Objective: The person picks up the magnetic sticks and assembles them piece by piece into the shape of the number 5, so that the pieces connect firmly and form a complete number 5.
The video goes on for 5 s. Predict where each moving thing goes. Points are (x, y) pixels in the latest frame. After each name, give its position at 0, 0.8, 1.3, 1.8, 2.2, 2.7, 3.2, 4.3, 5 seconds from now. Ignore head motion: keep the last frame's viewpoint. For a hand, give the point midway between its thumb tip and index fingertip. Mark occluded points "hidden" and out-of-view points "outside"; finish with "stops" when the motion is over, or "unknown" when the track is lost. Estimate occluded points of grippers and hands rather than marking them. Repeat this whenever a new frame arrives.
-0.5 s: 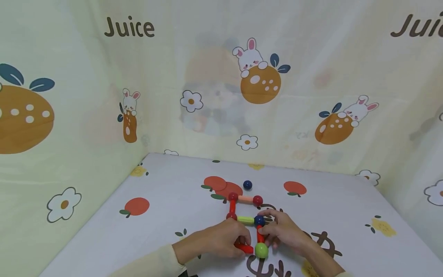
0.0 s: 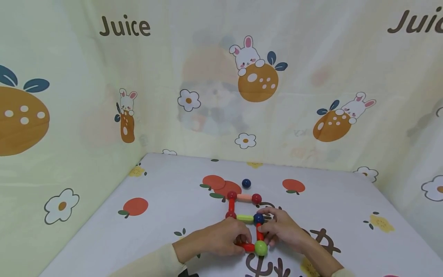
dark blue magnetic ball: (246, 183) (246, 183) (246, 183) (246, 183) (246, 183) (246, 183) (242, 183) (236, 188) (227, 213)
left hand: (255, 245) (254, 242) (252, 211) (251, 192) (255, 185) (254, 183) (252, 184) (246, 188) (238, 214)

